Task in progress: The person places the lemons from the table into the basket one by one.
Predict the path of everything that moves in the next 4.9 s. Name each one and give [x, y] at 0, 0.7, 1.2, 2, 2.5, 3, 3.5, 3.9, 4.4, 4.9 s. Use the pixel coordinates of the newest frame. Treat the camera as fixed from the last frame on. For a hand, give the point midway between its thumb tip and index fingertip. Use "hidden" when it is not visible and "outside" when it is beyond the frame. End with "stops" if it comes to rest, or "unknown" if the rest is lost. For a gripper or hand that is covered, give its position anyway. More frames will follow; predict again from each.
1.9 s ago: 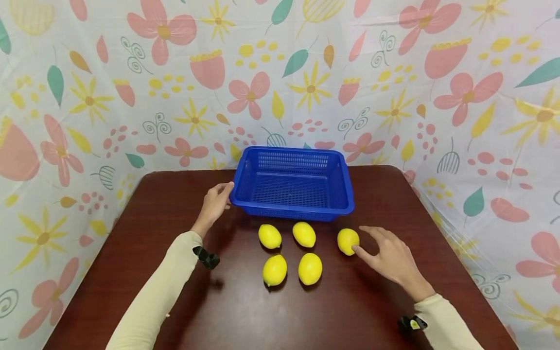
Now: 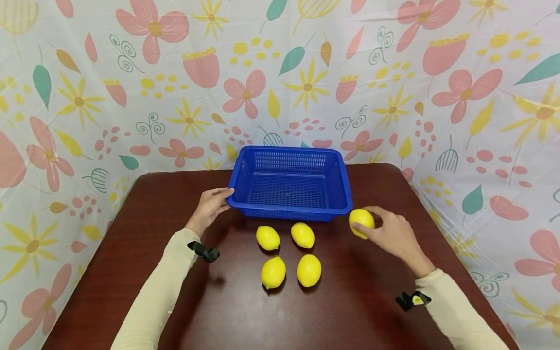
yellow lemon: [361, 224] [335, 174] [315, 170] [311, 176] stops
right hand: [368, 217] [337, 171] [318, 167] [315, 174] [315, 174] [319, 164] [327, 212] [322, 250] [316, 263] [314, 265]

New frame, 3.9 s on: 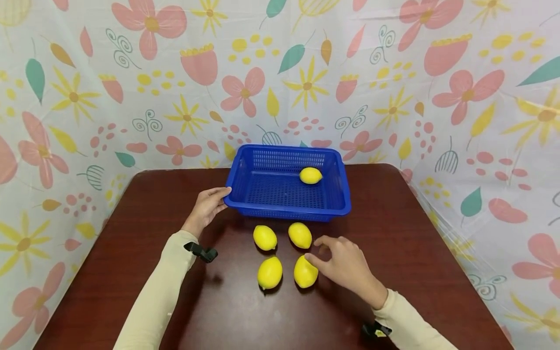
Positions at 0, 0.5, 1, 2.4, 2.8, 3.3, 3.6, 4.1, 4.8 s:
yellow lemon: [305, 271] [305, 271] [306, 272] [313, 186] [300, 169] [293, 169] [292, 172] stops
right hand: [319, 251] [313, 264] [312, 267] [316, 180] [303, 166] [296, 167] [295, 171] [294, 175] [306, 156]

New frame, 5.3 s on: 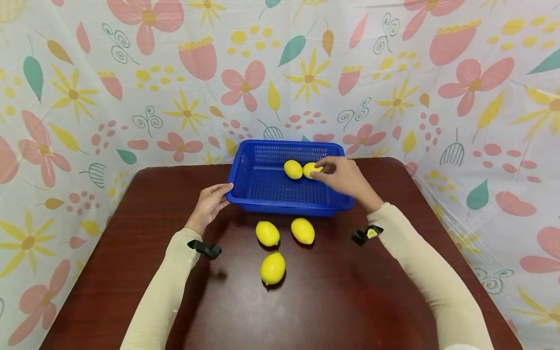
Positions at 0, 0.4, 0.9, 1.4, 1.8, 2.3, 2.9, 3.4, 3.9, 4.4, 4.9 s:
yellow lemon: [303, 230] [303, 230] [303, 230] [303, 229] [303, 229] [305, 230] [301, 216] [292, 173] [279, 163] [271, 161] [272, 169]
right hand: [321, 172] [326, 214] [314, 231] [309, 228] [309, 228] [312, 228] [305, 213] [296, 171] [284, 161] [277, 160] [278, 168]

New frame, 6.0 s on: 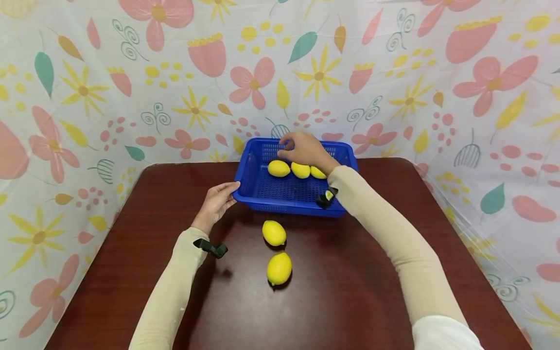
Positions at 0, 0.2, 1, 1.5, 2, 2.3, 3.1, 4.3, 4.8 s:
yellow lemon: [279, 268] [279, 268] [279, 268] [279, 268] [279, 269] [279, 269] [292, 255] [324, 180] [323, 176]
right hand: [287, 151] [292, 168] [290, 253] [286, 266] [284, 268] [284, 267] [297, 252] [327, 177] [326, 175]

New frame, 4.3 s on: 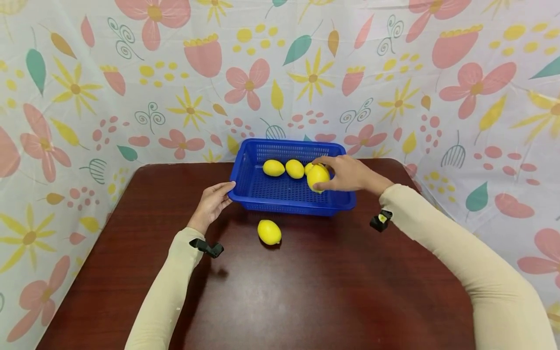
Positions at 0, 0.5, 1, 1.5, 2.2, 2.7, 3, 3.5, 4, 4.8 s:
right hand: [321, 176] [320, 174] [318, 177] [317, 181] [318, 182] [310, 173] [303, 184] [283, 223] [275, 231] [273, 229]

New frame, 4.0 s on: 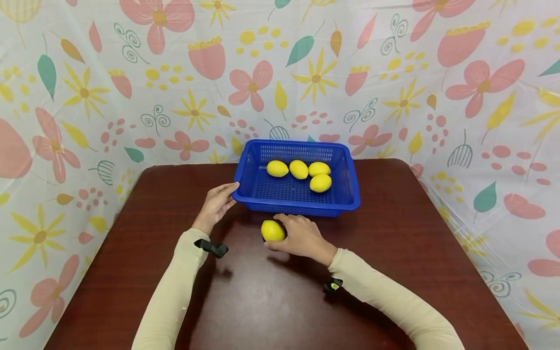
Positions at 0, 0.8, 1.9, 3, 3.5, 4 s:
yellow lemon: [273, 231] [272, 231] [290, 190] [293, 174] [289, 181] [290, 186]
right hand: [279, 232] [277, 230] [293, 190] [298, 174] [295, 181] [295, 180]

